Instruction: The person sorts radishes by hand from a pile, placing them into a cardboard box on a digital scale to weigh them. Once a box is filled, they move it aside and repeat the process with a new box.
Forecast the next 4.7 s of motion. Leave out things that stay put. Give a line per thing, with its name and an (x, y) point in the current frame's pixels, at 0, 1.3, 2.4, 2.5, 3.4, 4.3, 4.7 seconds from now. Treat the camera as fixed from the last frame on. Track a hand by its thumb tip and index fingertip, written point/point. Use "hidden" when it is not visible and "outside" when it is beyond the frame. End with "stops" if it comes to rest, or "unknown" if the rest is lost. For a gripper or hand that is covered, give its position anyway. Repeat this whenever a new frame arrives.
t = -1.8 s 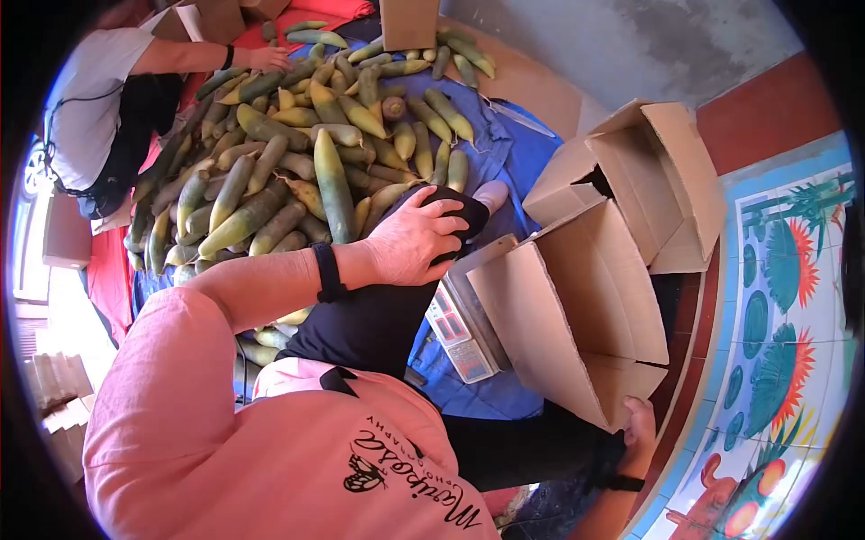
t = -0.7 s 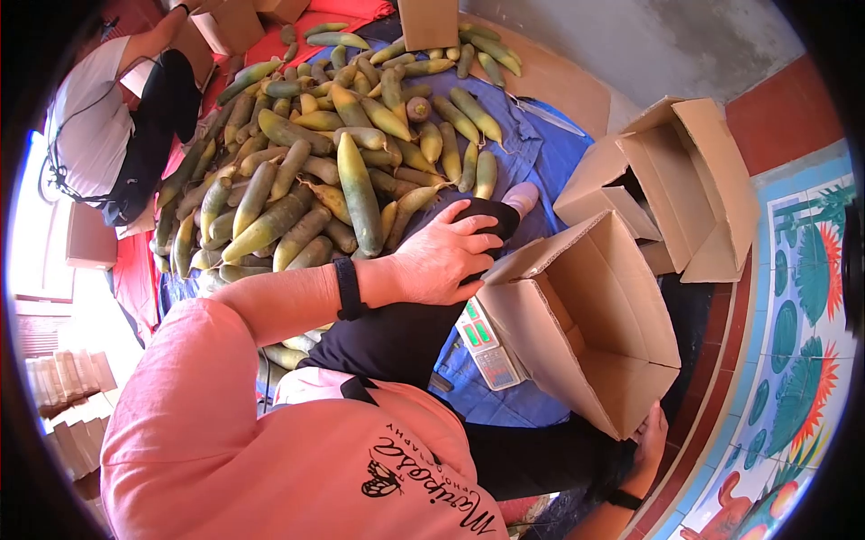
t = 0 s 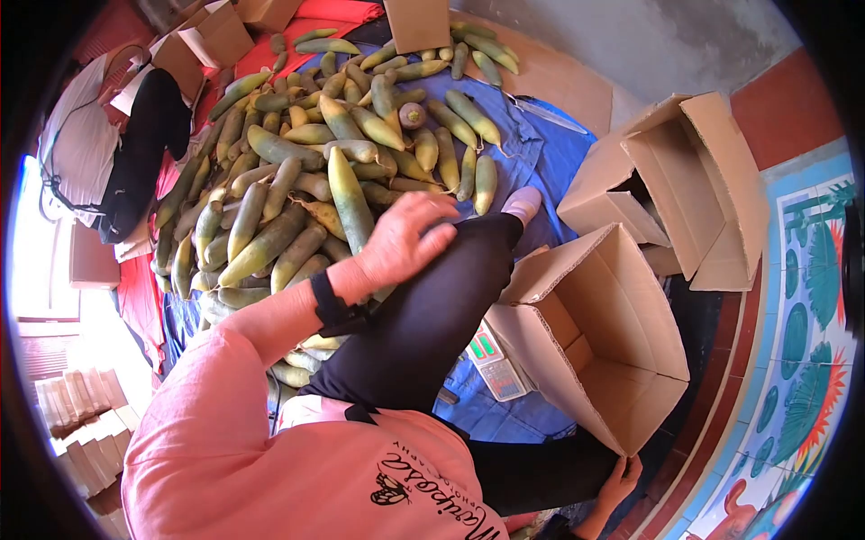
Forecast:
pale green radish with yellow tip: hidden hidden (517, 293) (540, 381) (621, 338) (568, 336) (568, 336)
left hand: (449, 233)/(452, 214) (452, 241)/(456, 238) (444, 322)/(448, 287) (476, 394)/(483, 354) (529, 330)/(543, 311) (527, 329)/(526, 315) (518, 314)/(540, 294)
right hand: (625, 459)/(632, 452) (627, 449)/(628, 458) (646, 479)/(671, 462) (611, 483)/(656, 465) (633, 361)/(644, 368) (604, 335)/(604, 327) (597, 416)/(605, 394)

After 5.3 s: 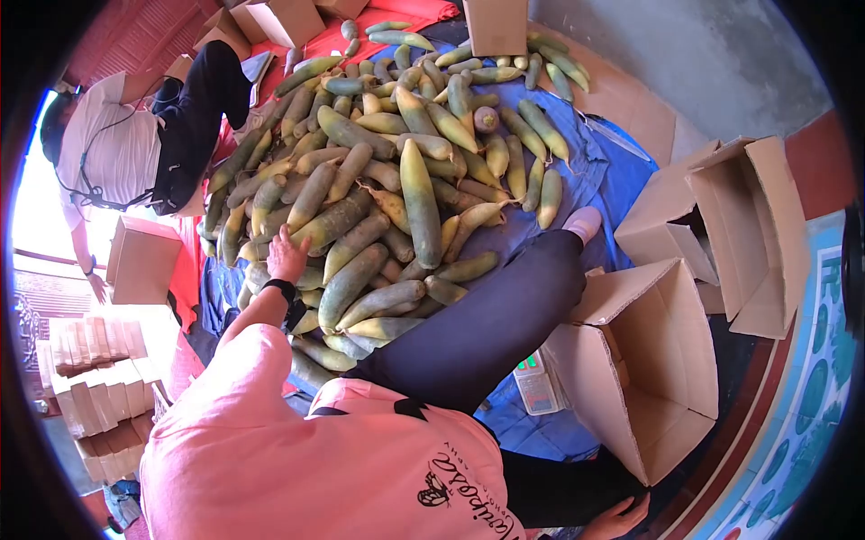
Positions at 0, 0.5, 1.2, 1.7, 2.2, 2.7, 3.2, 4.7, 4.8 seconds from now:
long green and yellow radish: (331, 223) (339, 224) (381, 231) (496, 242) (553, 487) (677, 419) (630, 350) hidden hidden
left hand: (309, 242)/(286, 224) (323, 259)/(305, 239) (350, 271)/(338, 283) (407, 331)/(409, 297) (466, 494)/(498, 463) (599, 363)/(629, 320) (578, 355)/(599, 339) (352, 287)/(337, 268) (350, 303)/(331, 273)
right hand: (637, 494)/(650, 492) (633, 495)/(647, 489) (631, 500)/(641, 494) (636, 502)/(654, 499) (593, 526)/(638, 513) (662, 498)/(718, 474) (651, 383)/(677, 352) (626, 497)/(636, 493) (624, 494)/(634, 490)

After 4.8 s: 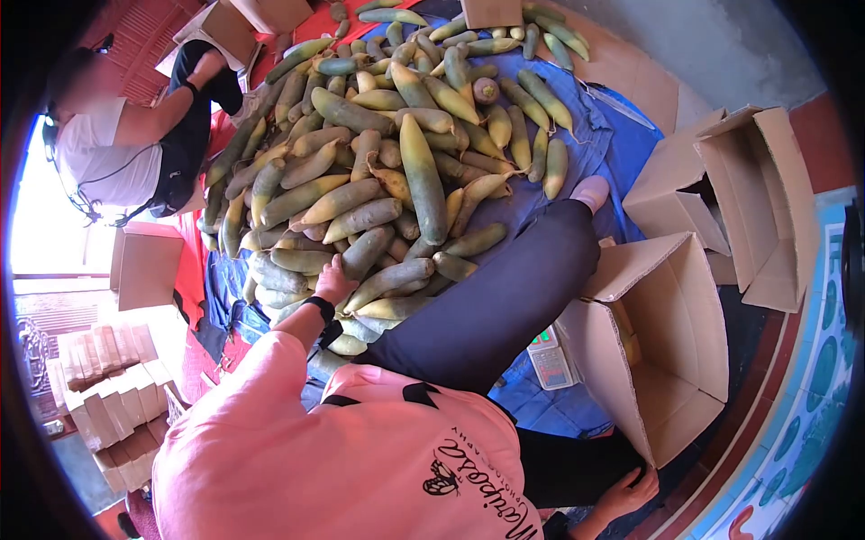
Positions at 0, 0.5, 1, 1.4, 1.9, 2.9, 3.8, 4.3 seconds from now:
thick curved green radish: (362, 256) (366, 253) (419, 225) (532, 419) (688, 406) (635, 332) (626, 344) (626, 344)
left hand: (357, 285)/(336, 256) (363, 283)/(344, 250) (379, 282)/(376, 214) (480, 420)/(576, 394) (623, 409)/(688, 340) (579, 342)/(614, 319) (459, 222)/(465, 190) (398, 292)/(393, 264)
right hand: (642, 470)/(651, 466) (641, 470)/(651, 468) (675, 477)/(688, 469) (547, 448)/(587, 437) (659, 499)/(709, 491) (664, 343)/(659, 349) (673, 478)/(680, 470) (641, 472)/(651, 468)

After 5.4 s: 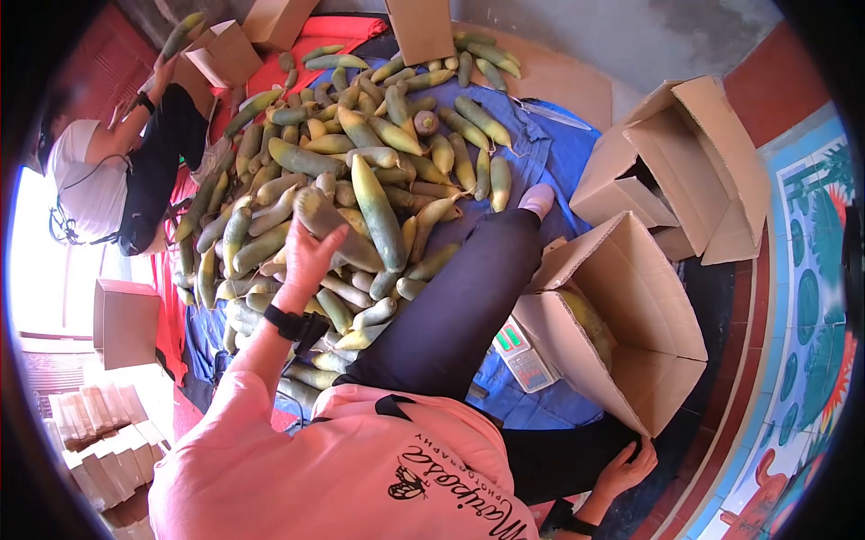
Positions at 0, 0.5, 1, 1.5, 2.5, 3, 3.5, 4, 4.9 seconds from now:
slender olive-green radish: (338, 232) (430, 261) (575, 341) (646, 331) (615, 306) stops
large tapered green radish: (378, 213) (378, 213) (378, 213) (378, 213) (378, 213) (378, 213) (378, 213) (378, 213) (361, 265)
left hand: (344, 228)/(324, 205) (394, 227)/(402, 208) (566, 339)/(568, 302) (533, 337)/(575, 307) (527, 324)/(561, 297) (339, 240)/(331, 219) (371, 208)/(380, 188) (357, 189)/(369, 179) (329, 289)/(310, 273)
right hand: (637, 445)/(646, 439) (646, 457)/(664, 439) (573, 431)/(603, 394) (660, 361)/(664, 351) (652, 378)/(655, 361) (652, 450)/(659, 446) (646, 444)/(653, 440) stops

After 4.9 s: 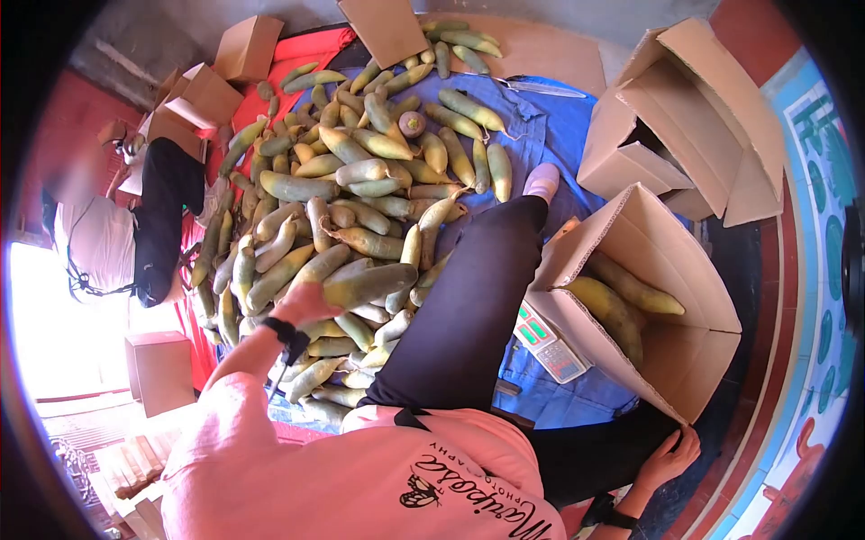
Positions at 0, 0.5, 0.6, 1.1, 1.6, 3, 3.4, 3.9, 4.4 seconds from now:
large tapered green radish: (365, 286) (390, 243) (417, 211) (580, 424) (688, 332) (628, 291) stops
small curved yellow-green radish: (395, 327) (395, 327) (395, 327) (395, 327) (395, 327) (395, 327) (395, 327) (402, 325) (410, 228)
left hand: (339, 314)/(319, 302) (354, 308)/(345, 300) (367, 295)/(348, 269) (520, 403)/(572, 368) (530, 327)/(582, 271) (375, 259)/(368, 245) (400, 304)/(390, 295) (411, 305)/(389, 297) (384, 271)/(392, 268)
right hand: (681, 433)/(688, 427) (681, 436)/(687, 431) (683, 438)/(690, 431) (594, 488)/(630, 421) (694, 406)/(727, 358) (691, 434)/(695, 430) stops

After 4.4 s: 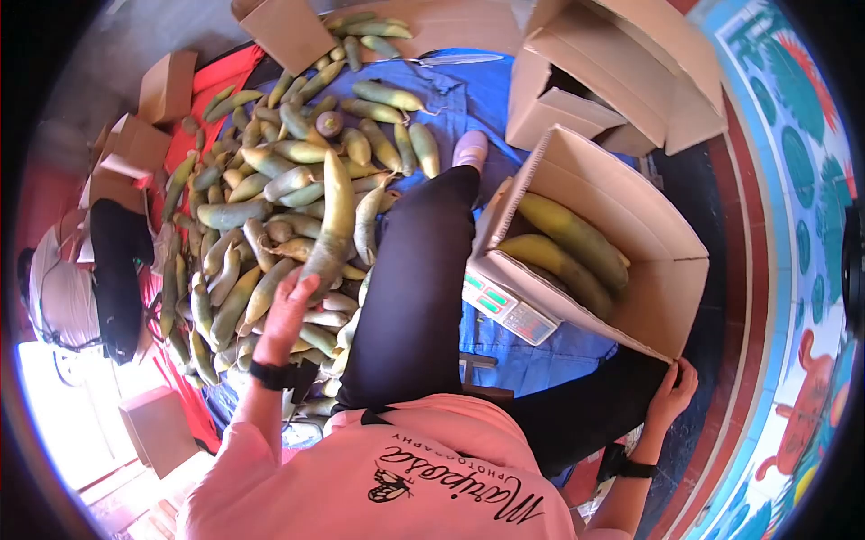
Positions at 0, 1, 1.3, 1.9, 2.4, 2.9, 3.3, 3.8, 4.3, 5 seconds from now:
small curved yellow-green radish: (333, 227) (633, 280) (579, 274) (573, 297) stops
short pale green radish: hidden hidden hidden hidden (338, 303) (339, 304) (326, 285) (349, 255) stops
yellow-green radish with long root: hidden hidden hidden hidden (350, 339) (350, 339) (350, 339) (350, 339) (348, 298) (349, 199)
left hand: (314, 276)/(324, 271) (467, 277)/(473, 272) (458, 270)/(471, 266) (358, 228)/(374, 236) (361, 321)/(354, 309) (370, 332)/(359, 313) (326, 285)/(309, 279) (351, 285)/(342, 266) (380, 298)/(373, 290) (331, 257)/(324, 237)
right hand: (677, 367)/(682, 361) (657, 320)/(674, 297) (625, 300)/(623, 278) (688, 349)/(689, 340) (678, 374)/(682, 367) stops

